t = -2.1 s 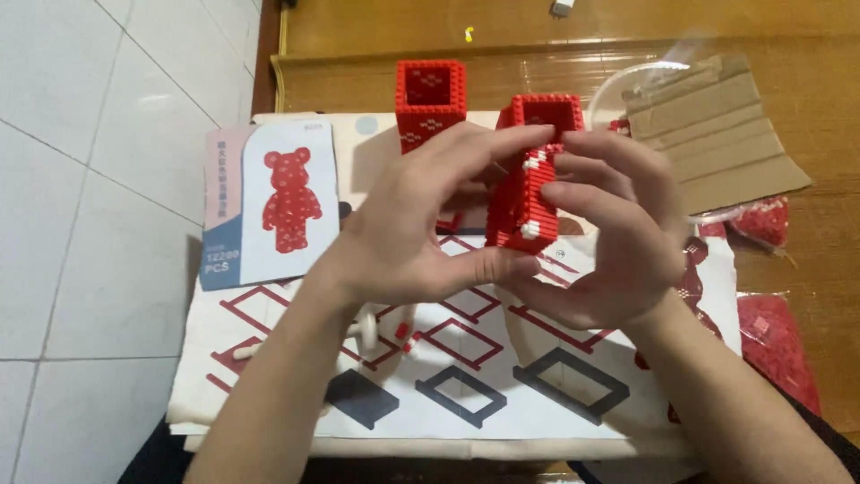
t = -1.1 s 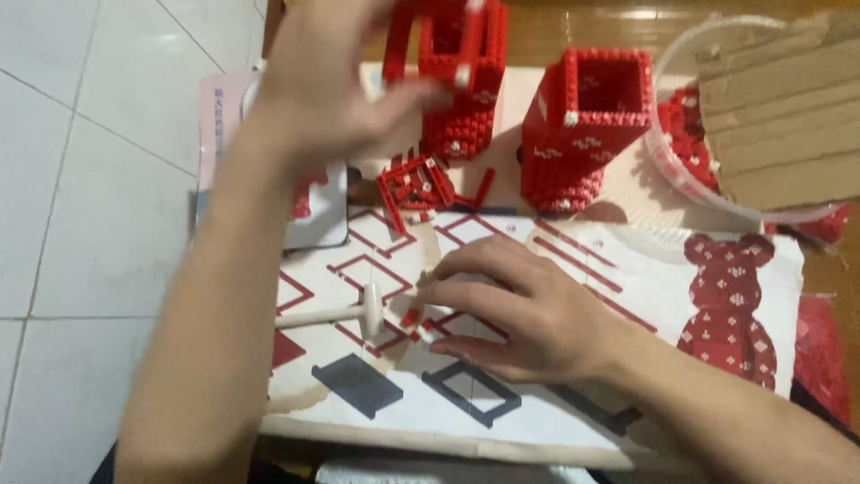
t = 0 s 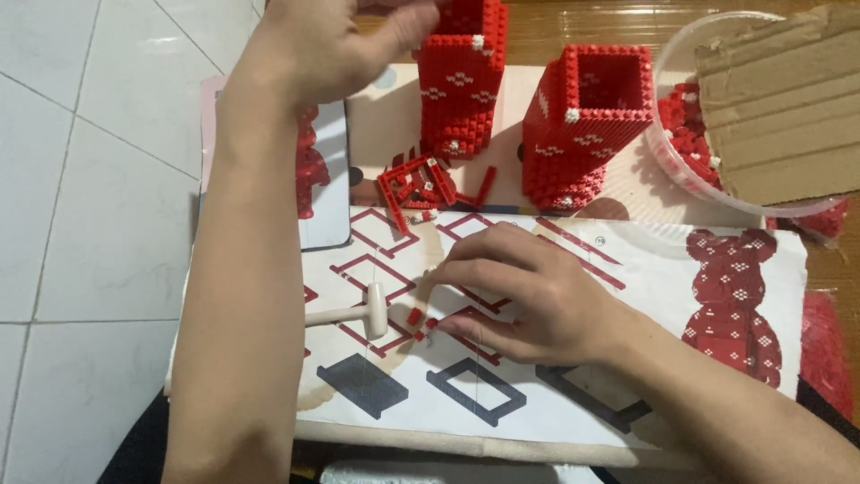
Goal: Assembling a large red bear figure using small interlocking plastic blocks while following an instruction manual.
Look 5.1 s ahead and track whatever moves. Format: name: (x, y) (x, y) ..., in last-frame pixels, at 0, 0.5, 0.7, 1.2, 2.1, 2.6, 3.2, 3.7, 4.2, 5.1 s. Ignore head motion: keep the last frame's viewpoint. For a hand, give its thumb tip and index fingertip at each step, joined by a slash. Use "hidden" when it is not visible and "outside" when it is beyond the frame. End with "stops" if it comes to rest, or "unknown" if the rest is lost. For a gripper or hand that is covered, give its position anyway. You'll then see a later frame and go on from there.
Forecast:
small square frame of red and white blocks: (461, 19) (466, 23) (464, 21) (625, 273) (597, 255) (619, 281) (652, 301) (622, 270) (641, 242) (639, 209)
left hand: (429, 18)/(417, 3) (431, 13)/(411, 23) (444, 33)/(405, 7) (588, 333)/(578, 271) (551, 281)/(568, 269) (552, 293)/(597, 255) (612, 348)/(616, 321) (581, 262)/(566, 241) (594, 243)/(578, 222) (533, 230)/(535, 213)
right hand: (445, 325)/(434, 286) (448, 322)/(434, 282) (461, 307)/(454, 272) (544, 296)/(597, 267) (557, 288)/(592, 224) (569, 306)/(629, 235) (616, 340)/(648, 274) (581, 267)/(626, 227) (606, 240)/(659, 201) (585, 214)/(619, 166)

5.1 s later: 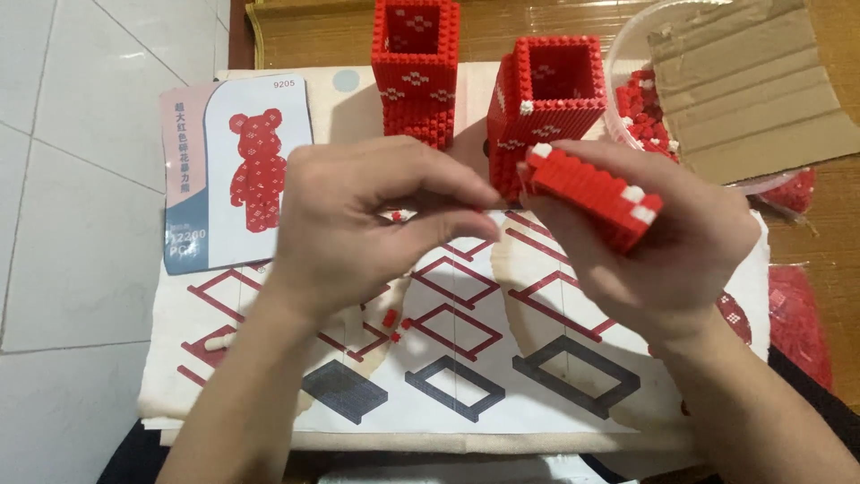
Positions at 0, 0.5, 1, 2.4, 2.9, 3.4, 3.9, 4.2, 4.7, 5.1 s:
small square frame of red and white blocks: (591, 196) (569, 288) (568, 275) (559, 270) (568, 256) (608, 247) (620, 229) (609, 229) (558, 201) (569, 202)
left hand: (487, 225)/(487, 207) (521, 360)/(516, 329) (547, 296)/(520, 264) (510, 243)/(497, 233) (516, 239)/(504, 223) (536, 270)/(511, 282) (446, 291)/(453, 269) (504, 239)/(511, 182) (495, 226)/(510, 172) (508, 229)/(505, 191)
right hand: (542, 205)/(567, 155) (577, 349)/(534, 211) (566, 340)/(477, 224) (516, 263)/(542, 215) (519, 249)/(544, 202) (554, 232)/(572, 185) (543, 269)/(551, 212) (539, 279)/(549, 218) (488, 244)/(521, 188) (491, 242)/(535, 189)

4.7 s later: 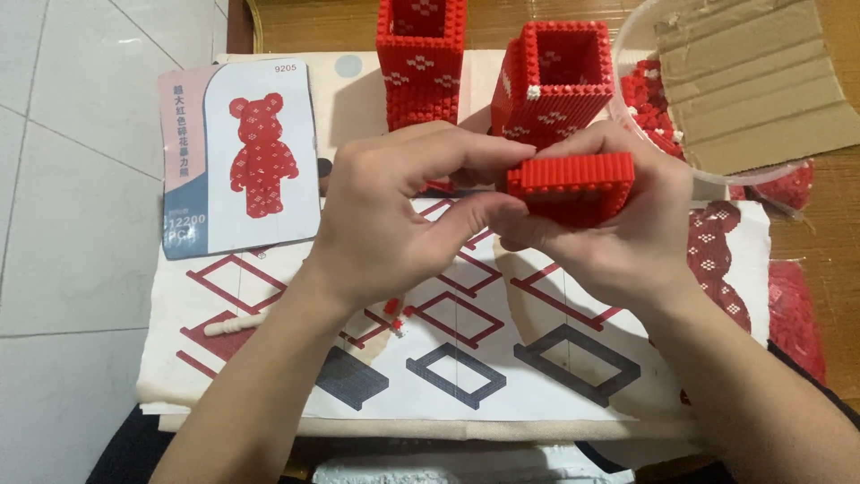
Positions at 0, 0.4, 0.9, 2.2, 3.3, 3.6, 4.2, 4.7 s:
small square frame of red and white blocks: (572, 186) (584, 187) (593, 189) (565, 185) (581, 194) (568, 204) (573, 215) (575, 210)
left hand: (508, 210)/(527, 154) (522, 214)/(521, 173) (432, 269)/(440, 268) (511, 200)/(500, 177) (494, 192)/(517, 165) (482, 195)/(502, 175) (490, 209)/(501, 187) (479, 195)/(502, 186)
right hand: (498, 230)/(533, 173) (501, 227)/(548, 174) (514, 236)/(545, 159) (503, 208)/(514, 145) (511, 209)/(533, 147) (506, 208)/(531, 156) (513, 204)/(534, 162) (509, 210)/(529, 159)

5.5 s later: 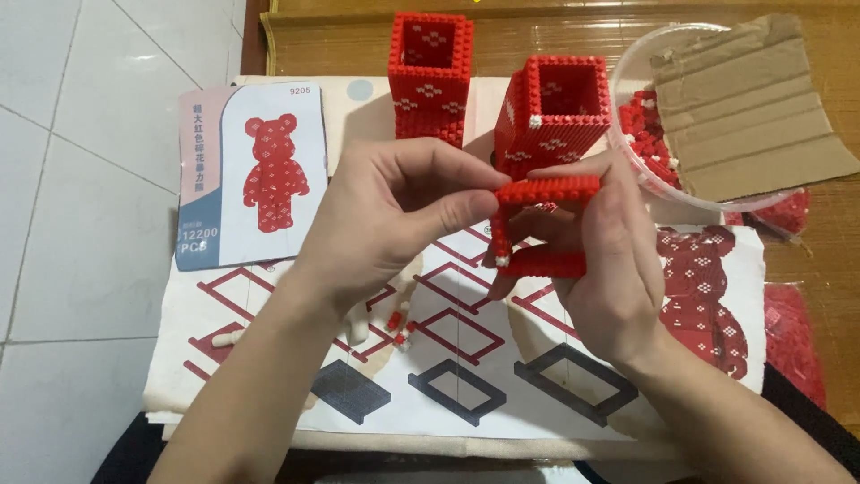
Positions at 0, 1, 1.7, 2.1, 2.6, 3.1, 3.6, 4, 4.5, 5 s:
small square frame of red and white blocks: (544, 226) (568, 217) (560, 219) (590, 249) (596, 267) (619, 325) (616, 329) (605, 344) (605, 348) (611, 319)
left hand: (498, 211)/(500, 191) (508, 203)/(512, 180) (510, 195)/(514, 180) (542, 272)/(557, 234) (553, 277)/(558, 241) (557, 339)/(563, 301) (546, 340)/(558, 310) (548, 342)/(550, 308) (543, 348)/(552, 317) (561, 331)/(579, 273)
right hand: (608, 184)/(547, 148) (646, 192)/(590, 184) (608, 141)/(525, 160) (629, 123)/(539, 200) (694, 163)/(546, 191) (569, 345)/(621, 309) (566, 349)/(621, 319) (593, 366)/(615, 332) (597, 371)/(602, 345) (579, 350)/(637, 314)

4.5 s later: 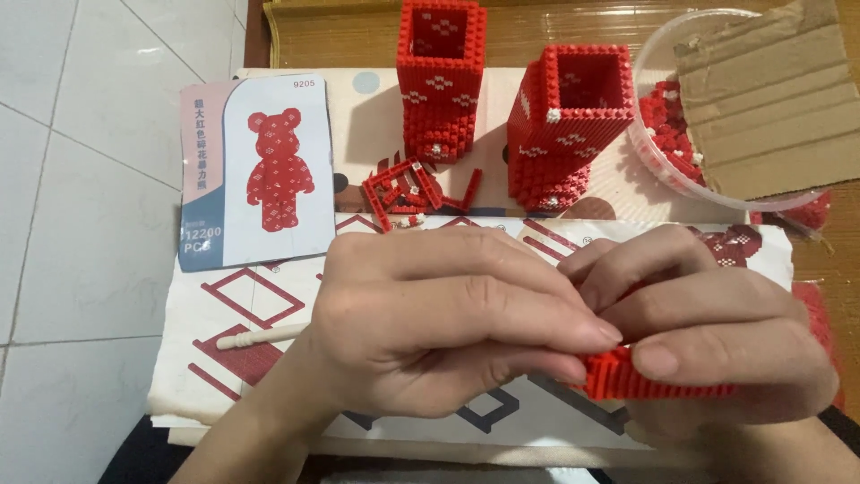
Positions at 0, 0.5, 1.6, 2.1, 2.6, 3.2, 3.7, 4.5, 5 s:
small square frame of red and white blocks: (648, 372) (653, 340) (694, 255) (690, 249) (693, 243) (684, 251) (683, 249) (665, 259) (609, 218)
left hand: (580, 374)/(593, 342) (598, 352)/(623, 291) (574, 296)/(586, 272) (571, 286)/(597, 256) (578, 287)/(591, 252) (562, 308)/(566, 267) (555, 310)/(561, 268) (556, 298)/(569, 217) (529, 251)/(559, 195)
right hand: (632, 392)/(641, 367) (611, 368)/(682, 334) (593, 289)/(574, 333) (583, 296)/(573, 325) (586, 293)/(568, 325) (592, 298)/(570, 334) (588, 288)/(575, 320) (590, 292)/(551, 328) (535, 259)/(522, 284)

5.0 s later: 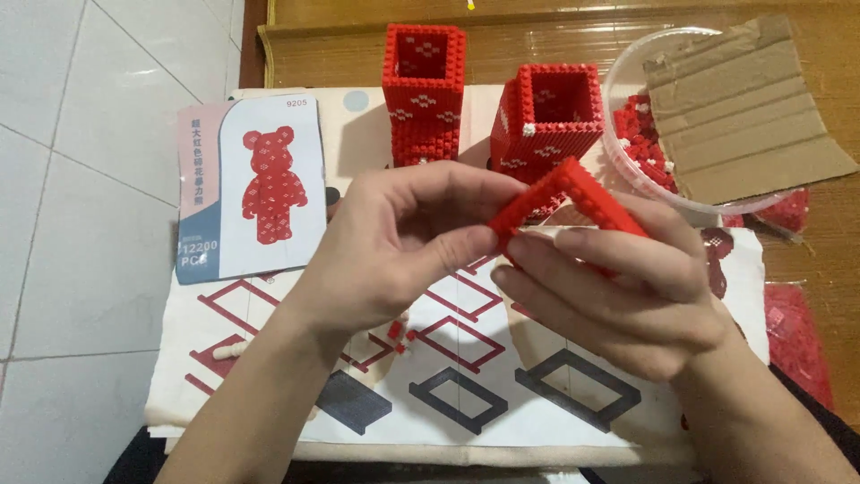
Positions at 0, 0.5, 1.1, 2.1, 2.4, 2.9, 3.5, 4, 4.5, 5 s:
small square frame of red and white blocks: (567, 219) (538, 207) (460, 261) (478, 264) (478, 262) (481, 267) (481, 266) (466, 260) (455, 290) (477, 282)
small wooden mallet: (231, 351) (231, 351) (231, 351) (396, 284) (420, 295) (429, 301) (427, 296) (407, 275) (416, 288) (427, 314)
left hand: (496, 249)/(521, 199) (475, 239)/(499, 192) (314, 234)/(323, 222) (395, 282)/(414, 261) (385, 286)/(411, 262) (411, 297)/(430, 276) (398, 296)/(418, 274) (372, 275)/(401, 245) (395, 288)/(416, 252) (393, 313)/(421, 290)
right hand: (506, 259)/(493, 281) (502, 238)/(501, 222) (463, 295)/(440, 279) (478, 293)/(483, 291) (480, 293)/(488, 290) (486, 300)/(482, 294) (492, 307)/(467, 255) (470, 288)/(474, 272) (512, 334)/(437, 253) (473, 324)/(462, 243)

